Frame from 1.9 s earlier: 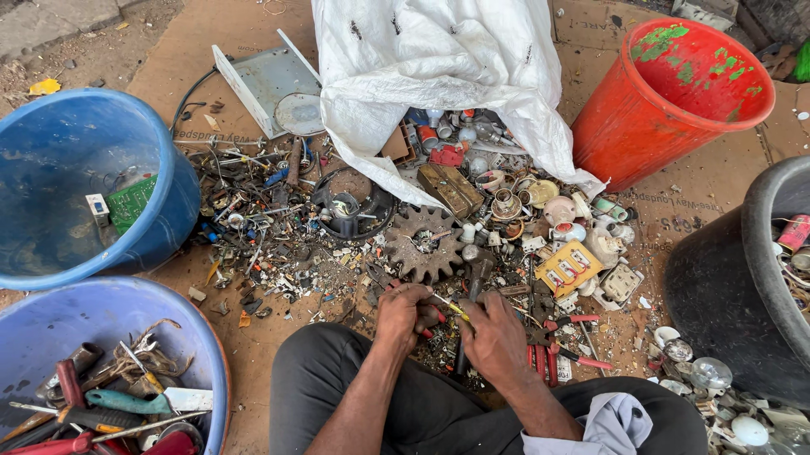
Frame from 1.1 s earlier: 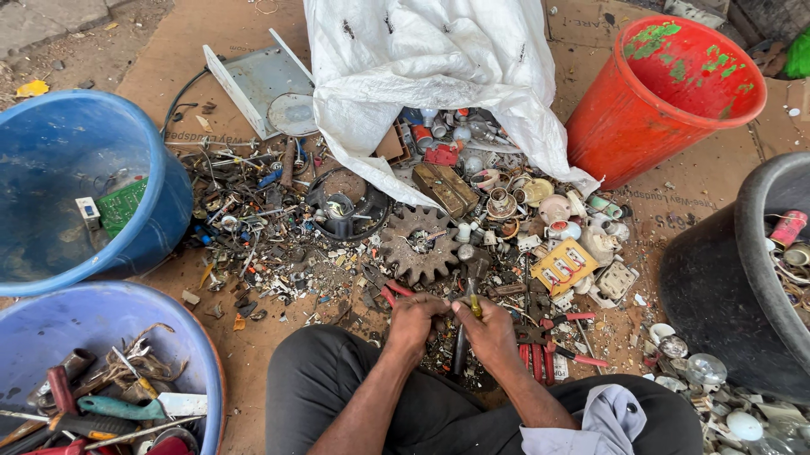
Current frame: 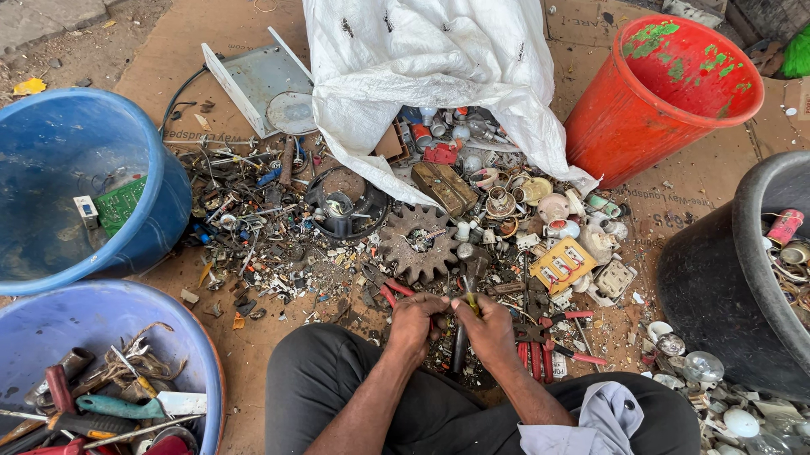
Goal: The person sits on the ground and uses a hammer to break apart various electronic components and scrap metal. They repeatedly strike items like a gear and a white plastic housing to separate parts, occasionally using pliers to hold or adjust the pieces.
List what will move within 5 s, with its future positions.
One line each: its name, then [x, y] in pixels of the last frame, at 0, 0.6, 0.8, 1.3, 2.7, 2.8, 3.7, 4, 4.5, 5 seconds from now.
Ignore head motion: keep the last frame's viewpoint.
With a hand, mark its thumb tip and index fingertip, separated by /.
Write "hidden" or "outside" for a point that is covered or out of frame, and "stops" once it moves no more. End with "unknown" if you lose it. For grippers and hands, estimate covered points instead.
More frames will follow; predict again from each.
yellow-handled screwdriver: [472, 301] [528, 274] [622, 210] [459, 302] [458, 311] [459, 309] [473, 340] [477, 336] [488, 341] [474, 323]
small electrical component with metal contacts: [447, 301] [454, 316] [447, 307] [426, 299] [439, 290] [437, 290] [443, 295] [447, 291] [443, 306] [443, 305]
left hand: [443, 302]/[445, 304] [450, 311]/[454, 315] [439, 300]/[444, 301] [411, 293]/[414, 291] [438, 290]/[445, 284] [436, 288]/[443, 282] [439, 290]/[446, 285] [440, 290]/[447, 286] [444, 305]/[451, 306] [444, 305]/[450, 302]
right hand: [455, 307]/[455, 308] [504, 268]/[502, 271] [603, 216]/[595, 229] [452, 309]/[460, 306] [440, 308]/[441, 292] [441, 308]/[442, 293] [463, 315]/[448, 312] [468, 313]/[452, 307] [475, 327]/[459, 329] [469, 336]/[469, 318]

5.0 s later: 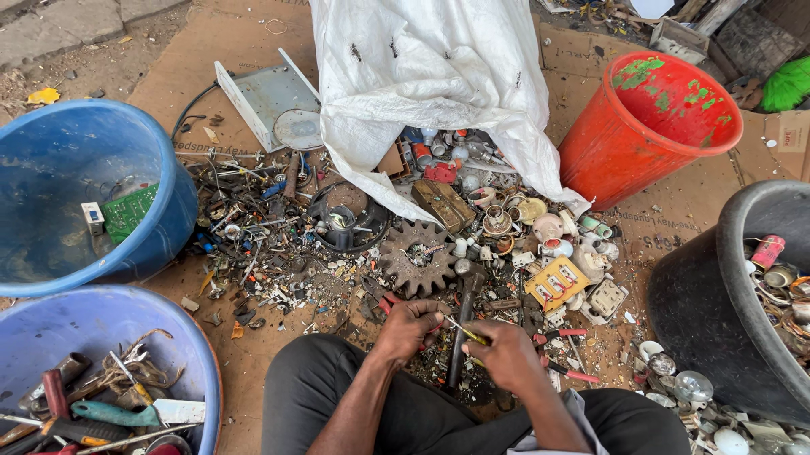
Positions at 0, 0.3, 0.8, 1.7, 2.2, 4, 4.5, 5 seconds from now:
red-handled pliers with spread handles: [386, 301] [386, 301] [386, 301] [386, 301] [386, 301] [386, 301] [394, 313] [402, 315]
left hand: [442, 315]/[448, 313] [439, 313]/[444, 309] [440, 313]/[445, 309] [442, 308]/[446, 302] [395, 291]/[394, 287] [394, 298]/[406, 303] [417, 325]/[412, 322] [444, 358]/[427, 339]
right hand: [466, 346]/[466, 329] [465, 336]/[471, 325] [467, 330]/[471, 320] [454, 325]/[452, 331] [443, 344]/[443, 352] unknown

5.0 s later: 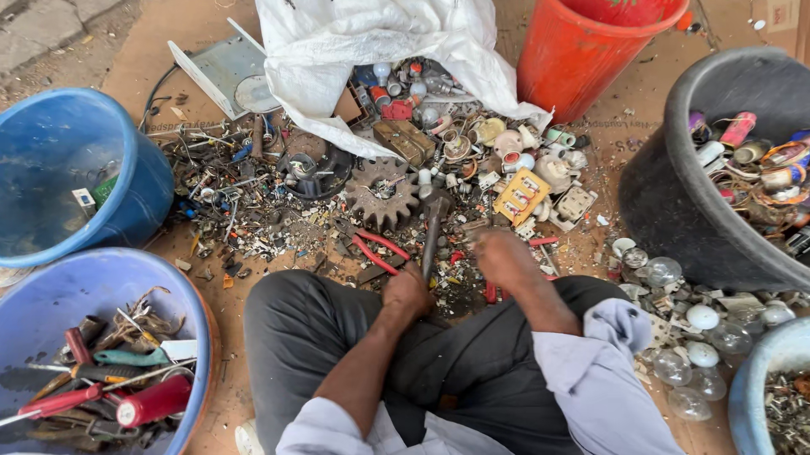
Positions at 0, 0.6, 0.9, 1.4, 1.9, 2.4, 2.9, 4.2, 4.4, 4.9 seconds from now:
dark metal hammer: [430, 240] [393, 223] [386, 228] [408, 223] [427, 218] [415, 225] stops
red-handled cutters with closed handles: [491, 288] [491, 288] [491, 288] [491, 288] [491, 288] [491, 288] [491, 288] [472, 263] [476, 266] [452, 254]
left hand: [424, 288]/[407, 274] [354, 225]/[348, 229] [344, 215]/[344, 219] [373, 220]/[370, 222] [418, 232]/[415, 230] [463, 327]/[442, 320] [334, 343]/[304, 350] [371, 218]/[368, 218] [363, 211]/[359, 209] [384, 212]/[382, 212]
right hand: [476, 246]/[474, 239] [460, 310]/[452, 310] [441, 305]/[426, 299] [442, 293]/[430, 276] [643, 274]/[642, 261] [525, 301]/[524, 291] [533, 383]/[530, 370] [476, 222]/[478, 223] [480, 250]/[485, 250] [496, 205]/[496, 202]

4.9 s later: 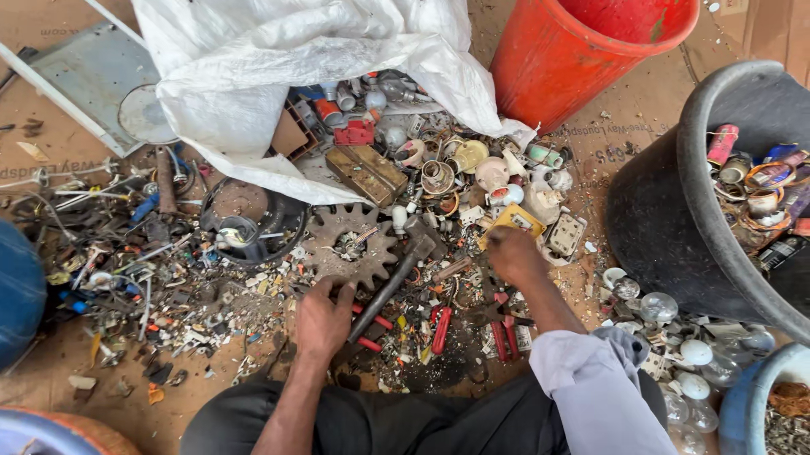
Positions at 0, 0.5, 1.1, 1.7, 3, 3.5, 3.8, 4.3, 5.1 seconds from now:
dark metal hammer: [394, 282] [394, 282] [394, 282] [393, 304] [369, 361] [375, 346] [379, 338] [386, 323] [388, 319]
short rusty chisel: [452, 269] [440, 299] [456, 379] stops
left hand: [350, 287]/[346, 282] [352, 288]/[348, 282] [351, 290]/[348, 285] [366, 316]/[365, 322] [356, 340]/[346, 333] [354, 367]/[348, 350] [361, 364]/[361, 348] [366, 326]/[353, 324] [367, 302]/[360, 297]
right hand: [484, 250]/[481, 243] [458, 316]/[460, 310] [450, 265]/[448, 248] [461, 269]/[464, 264] [274, 222]/[275, 219] [263, 247]/[260, 244] [237, 322]/[253, 319] [402, 284]/[401, 271] [427, 252]/[438, 230]

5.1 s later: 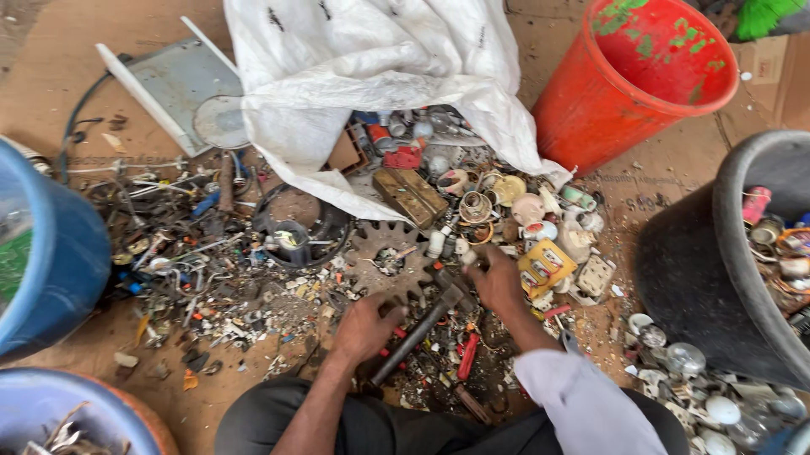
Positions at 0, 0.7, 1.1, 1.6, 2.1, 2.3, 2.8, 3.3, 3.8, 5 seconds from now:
dark metal hammer: [421, 329] [425, 335] [459, 325] [417, 313] [421, 315] [423, 313] [421, 315] [428, 313] [407, 299] [437, 339]
small white plastic housing: [468, 258] [368, 288] [366, 287] [367, 289] [368, 290] [368, 290] [369, 291] [367, 281] hidden hidden
left hand: [404, 309]/[396, 305] [372, 303]/[358, 282] [371, 301]/[357, 280] [374, 300]/[360, 278] [372, 304]/[358, 282] [368, 302]/[357, 281] [360, 306]/[359, 287] [369, 294]/[360, 274] [360, 297]/[353, 278] [352, 288]/[345, 272]
right hand: [461, 271]/[473, 252] [418, 328]/[439, 318] [445, 306]/[439, 310] [408, 333]/[418, 317] [404, 328]/[418, 315] [410, 325]/[419, 320] [407, 332]/[420, 329] [413, 326]/[419, 330] [398, 322]/[411, 313] [394, 284]/[396, 258]

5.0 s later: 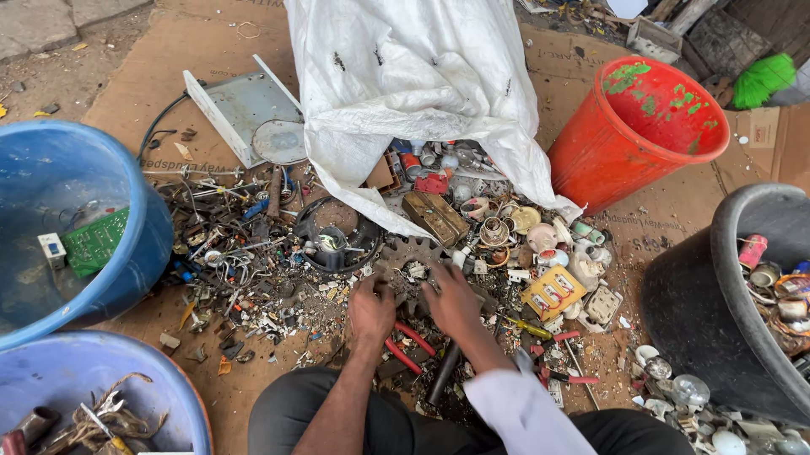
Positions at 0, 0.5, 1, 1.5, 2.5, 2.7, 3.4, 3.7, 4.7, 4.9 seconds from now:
dark metal hammer: [452, 354] [452, 354] [452, 354] [452, 354] [452, 354] [458, 348] [471, 338] [460, 320] [482, 342] [464, 343]
small white plastic housing: hidden hidden hidden [446, 280] [432, 303] [403, 293] [405, 291] [407, 291] [390, 289] [378, 297]
left hand: [385, 288]/[379, 274] [391, 288]/[389, 281] [392, 287]/[390, 279] [413, 294]/[404, 279] [428, 307]/[427, 295] [401, 297]/[403, 288] [406, 301]/[401, 285] [405, 301]/[400, 284] [390, 297]/[387, 282] [378, 287]/[384, 278]
right hand: [424, 287]/[427, 264] [480, 301]/[487, 289] [494, 277]/[499, 275] [463, 291]/[460, 290] [432, 315]/[431, 302] [453, 338]/[464, 326] [475, 325]/[472, 323] [447, 331]/[463, 299] [471, 331]/[469, 332] [461, 332]/[470, 325]

